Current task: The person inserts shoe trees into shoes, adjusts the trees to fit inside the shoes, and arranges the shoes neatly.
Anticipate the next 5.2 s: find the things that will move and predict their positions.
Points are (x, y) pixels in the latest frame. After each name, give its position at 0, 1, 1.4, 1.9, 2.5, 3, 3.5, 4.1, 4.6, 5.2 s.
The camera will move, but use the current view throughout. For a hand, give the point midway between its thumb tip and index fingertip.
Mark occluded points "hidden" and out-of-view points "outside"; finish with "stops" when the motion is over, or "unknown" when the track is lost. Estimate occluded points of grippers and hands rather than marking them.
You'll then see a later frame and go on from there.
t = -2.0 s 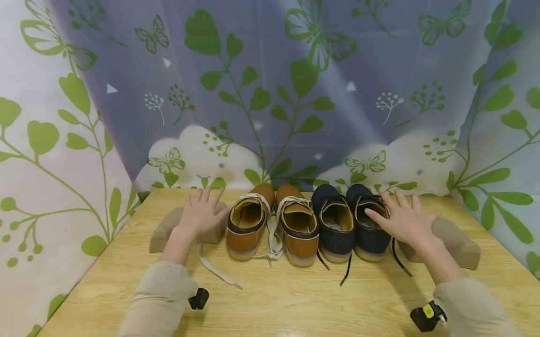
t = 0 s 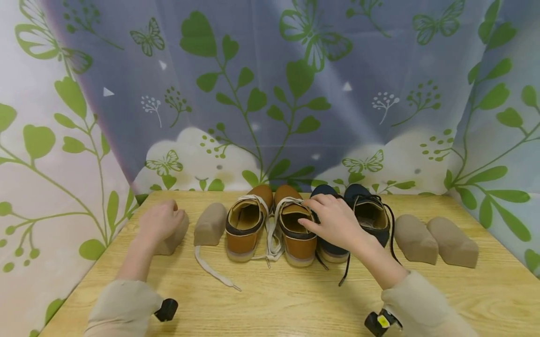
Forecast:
beige molded shoe tree: (175, 234) (175, 234) (171, 230) (171, 231) (173, 230) (174, 225) (175, 220) (175, 220) (177, 215) (190, 199)
left hand: (184, 209) (175, 223) (172, 230) (171, 234) (171, 237) (168, 225) (168, 218) (168, 217) (169, 213) (180, 203)
right hand: (300, 211) (258, 226) (249, 233) (248, 237) stops

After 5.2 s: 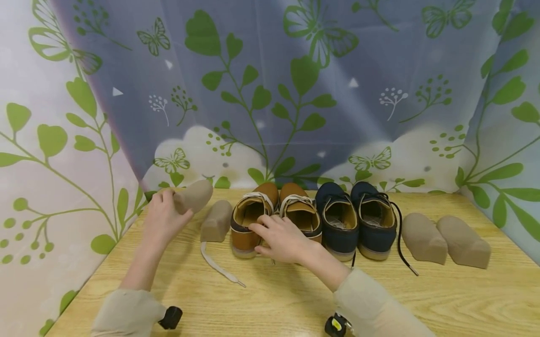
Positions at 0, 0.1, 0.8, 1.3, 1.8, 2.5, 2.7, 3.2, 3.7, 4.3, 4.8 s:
beige molded shoe tree: (193, 197) (195, 196) (211, 190) (219, 190) (227, 193) (232, 205) (233, 206) (236, 209) (240, 209) (243, 211) (245, 212)
left hand: (186, 200) (188, 199) (202, 194) (212, 190) (220, 193) (227, 198) (228, 198) (232, 201) (238, 201) (241, 202) (243, 207)

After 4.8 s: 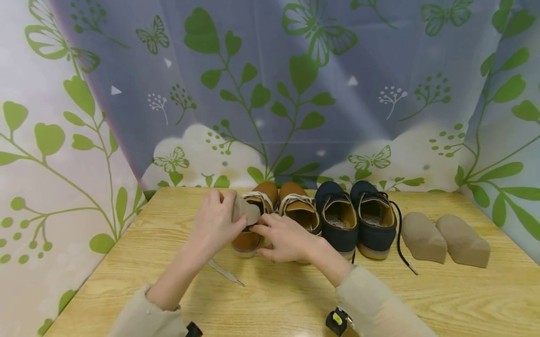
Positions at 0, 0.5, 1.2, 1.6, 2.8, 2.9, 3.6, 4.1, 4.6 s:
left hand: (242, 206) (242, 207) (247, 206) (246, 204) (247, 204) (247, 204) (249, 205) (251, 205) (253, 205)

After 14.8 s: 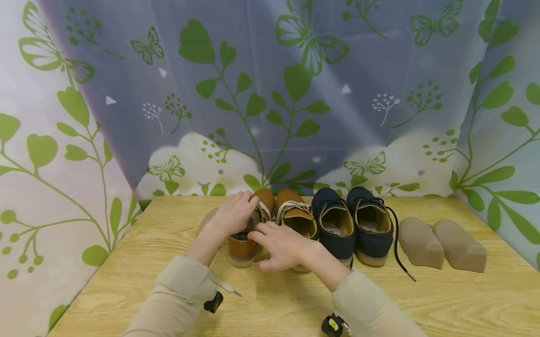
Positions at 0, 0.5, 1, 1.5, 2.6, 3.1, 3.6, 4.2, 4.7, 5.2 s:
beige molded shoe tree: (208, 222) (208, 222) (208, 222) (208, 222) (211, 227) (212, 227) (211, 225) (206, 218) (200, 212) (200, 197)
left hand: (252, 207) (253, 206) (254, 207) (248, 207) (213, 230) (213, 233) (210, 232) (202, 221) (197, 213) (198, 199)
right hand: (255, 246) (255, 246) (255, 245) (255, 245) (261, 244) (266, 247) (285, 241) (306, 237) (314, 237) (315, 240)

